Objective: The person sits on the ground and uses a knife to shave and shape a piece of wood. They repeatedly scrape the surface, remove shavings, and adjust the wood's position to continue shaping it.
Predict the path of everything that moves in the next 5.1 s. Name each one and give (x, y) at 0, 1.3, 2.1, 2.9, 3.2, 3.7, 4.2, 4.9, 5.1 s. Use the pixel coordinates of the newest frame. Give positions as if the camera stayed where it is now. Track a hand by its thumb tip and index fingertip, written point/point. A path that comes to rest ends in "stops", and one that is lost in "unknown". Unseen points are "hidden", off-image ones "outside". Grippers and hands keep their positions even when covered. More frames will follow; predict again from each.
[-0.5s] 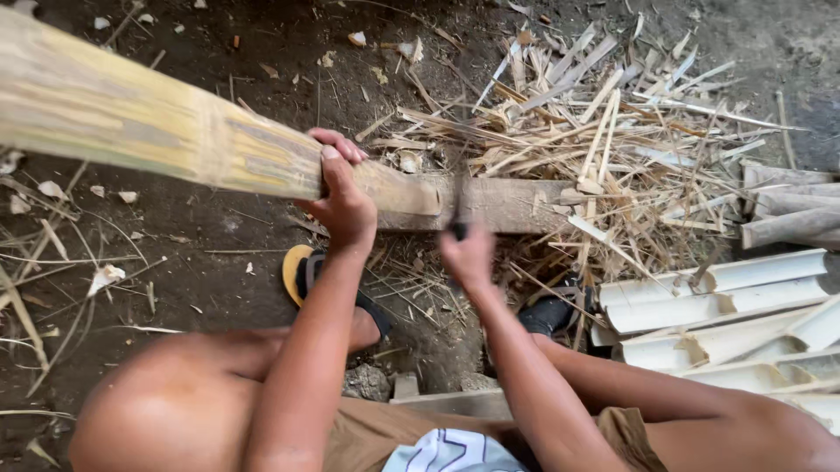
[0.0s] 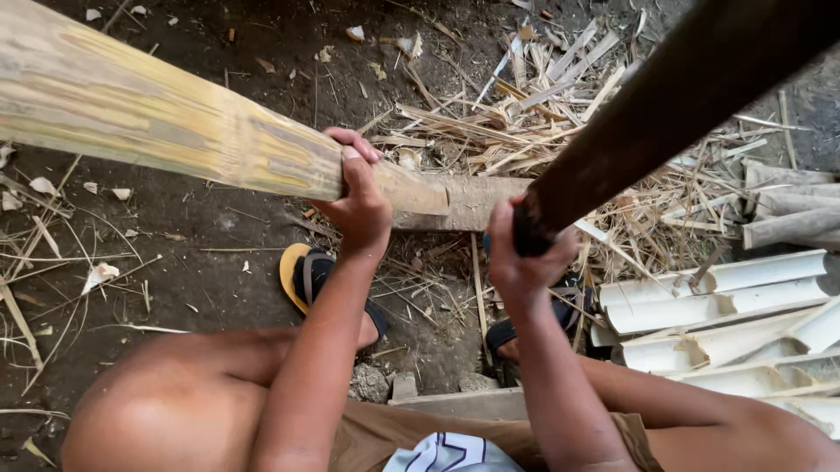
machete with black and blue handle: (656, 111) (459, 181) (485, 234) (751, 266) (736, 320) (774, 340) (767, 331) (667, 178) (545, 180)
yellowish shaved bamboo slat: (249, 147) (298, 128) (578, 159) (767, 217) (798, 238) (829, 269) stops
split bamboo slat with white inside: (715, 278) (715, 278) (715, 278) (715, 278) (715, 278) (701, 292) (742, 266) (632, 80) (437, 90)
left hand: (359, 151)/(356, 151) (393, 142)/(375, 119) (487, 190)/(485, 195) (652, 218)/(643, 213) (735, 228)/(729, 227) (623, 302)/(621, 288) (674, 251)/(670, 251) (580, 217)/(573, 198) (418, 94)/(474, 65)
right hand: (501, 216)/(502, 217) (464, 253)/(469, 252) (455, 281)/(454, 281) (679, 268)/(667, 273) (680, 293)/(668, 294) (707, 305)/(697, 306) (700, 299)/(693, 300) (578, 231)/(581, 227) (478, 254)/(488, 246)

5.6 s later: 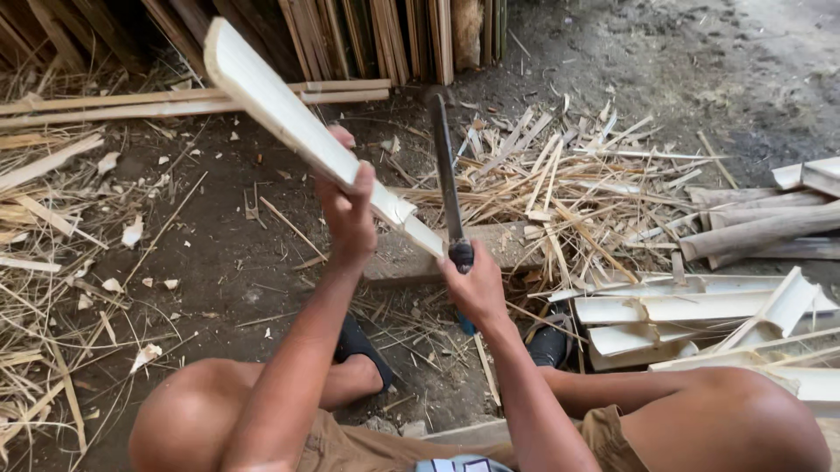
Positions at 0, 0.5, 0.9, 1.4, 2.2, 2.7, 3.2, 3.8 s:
machete with black and blue handle: (449, 190) (408, 214) (414, 219) (439, 240) (360, 223) (411, 243) (458, 257) (476, 259)
split bamboo slat with white inside: (335, 157) (324, 195) (326, 193) (334, 214) (324, 220) (335, 226) (325, 221) (376, 162)
left hand: (370, 172)/(351, 143) (338, 167)/(292, 132) (346, 173)/(269, 135) (323, 197)/(262, 145) (306, 207)/(223, 171) (315, 216)/(254, 165) (291, 206)/(206, 158) (455, 213)/(385, 154)
right hand: (440, 258)/(459, 254) (430, 296)/(445, 279) (440, 286)/(451, 277) (461, 306)/(471, 298) (420, 317)/(427, 295) (443, 310)/(453, 298) (471, 309)/(481, 300) (465, 300)/(477, 299)

